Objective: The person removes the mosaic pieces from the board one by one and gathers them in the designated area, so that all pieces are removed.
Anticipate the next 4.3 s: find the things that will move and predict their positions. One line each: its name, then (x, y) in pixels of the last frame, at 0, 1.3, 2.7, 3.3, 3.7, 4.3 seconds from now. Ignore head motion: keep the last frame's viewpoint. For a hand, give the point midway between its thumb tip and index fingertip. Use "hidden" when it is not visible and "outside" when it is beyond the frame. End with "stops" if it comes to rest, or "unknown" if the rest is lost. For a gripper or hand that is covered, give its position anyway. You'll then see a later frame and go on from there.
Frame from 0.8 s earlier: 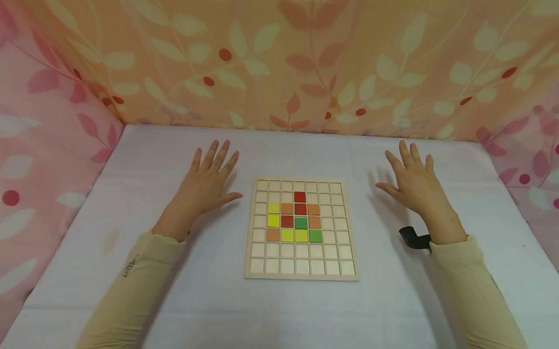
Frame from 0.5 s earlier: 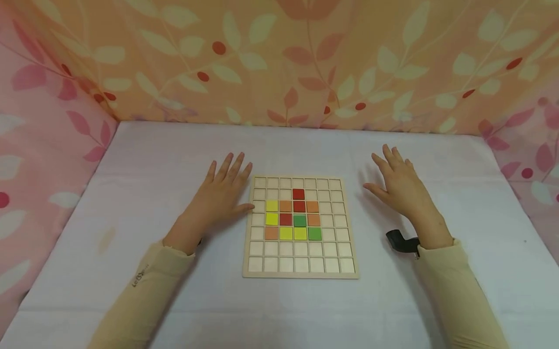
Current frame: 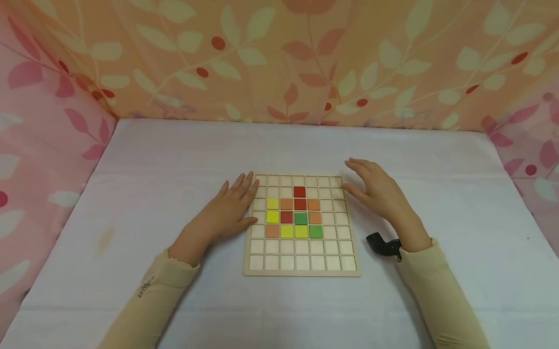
left hand: (256, 201) (256, 216) unknown
right hand: (345, 175) (299, 189) (298, 192) (298, 190) (299, 188) (305, 186)

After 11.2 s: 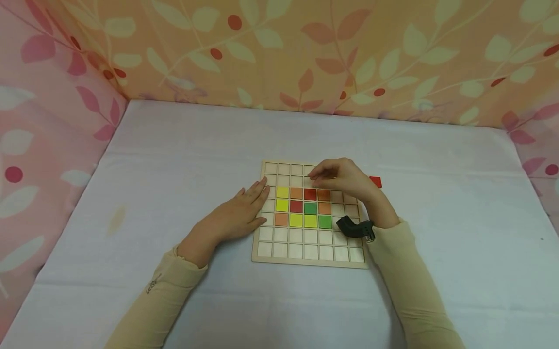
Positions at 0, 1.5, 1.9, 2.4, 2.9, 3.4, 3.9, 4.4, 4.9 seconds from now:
yellow square tile: (283, 192) (283, 192) (283, 192) (283, 193) (283, 193) (284, 193) (288, 191) (302, 192) (317, 192)
right hand: (311, 182) (284, 190) (282, 191) (282, 190) (283, 189) (284, 189) (289, 187) (303, 188) (318, 188)

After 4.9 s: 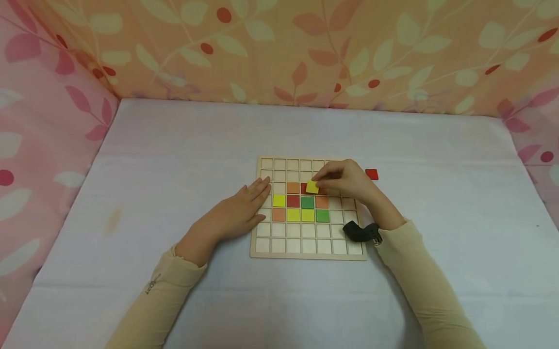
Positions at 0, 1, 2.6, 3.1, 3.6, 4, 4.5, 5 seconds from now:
yellow square tile: (313, 187) (341, 187) (364, 186) stops
right hand: (314, 183) (345, 183) (368, 183) (366, 181) (367, 180) (367, 180) (366, 181) (348, 181)

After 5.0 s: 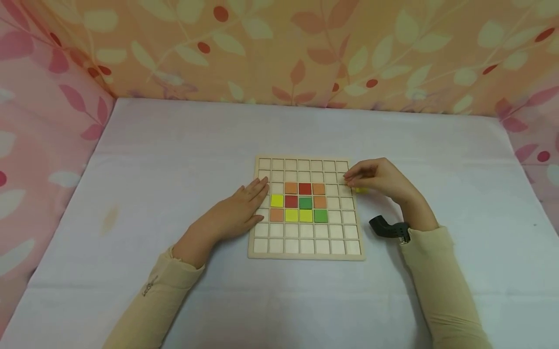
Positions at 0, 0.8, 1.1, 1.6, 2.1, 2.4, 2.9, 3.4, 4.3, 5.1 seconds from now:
right hand: (346, 181) (312, 180) (303, 181) (297, 182) (294, 184) (293, 185) (291, 186) (290, 186) (291, 185) (299, 181)

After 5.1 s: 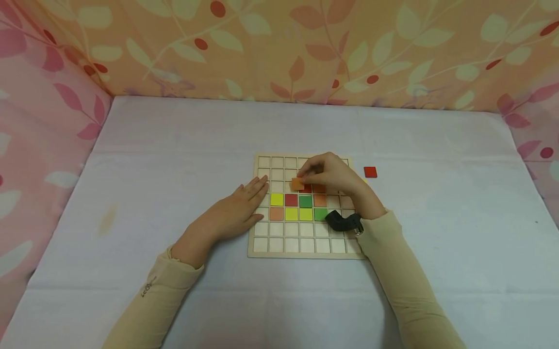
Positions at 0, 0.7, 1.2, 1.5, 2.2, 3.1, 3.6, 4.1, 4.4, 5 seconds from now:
orange square tile: (297, 183) (313, 185) (327, 186) (336, 184) (351, 182) (366, 181) (370, 181) (376, 181) (378, 183) (380, 185)
right hand: (299, 180) (315, 181) (332, 181) (338, 180) (354, 178) (369, 176) (374, 177) (381, 177) stops

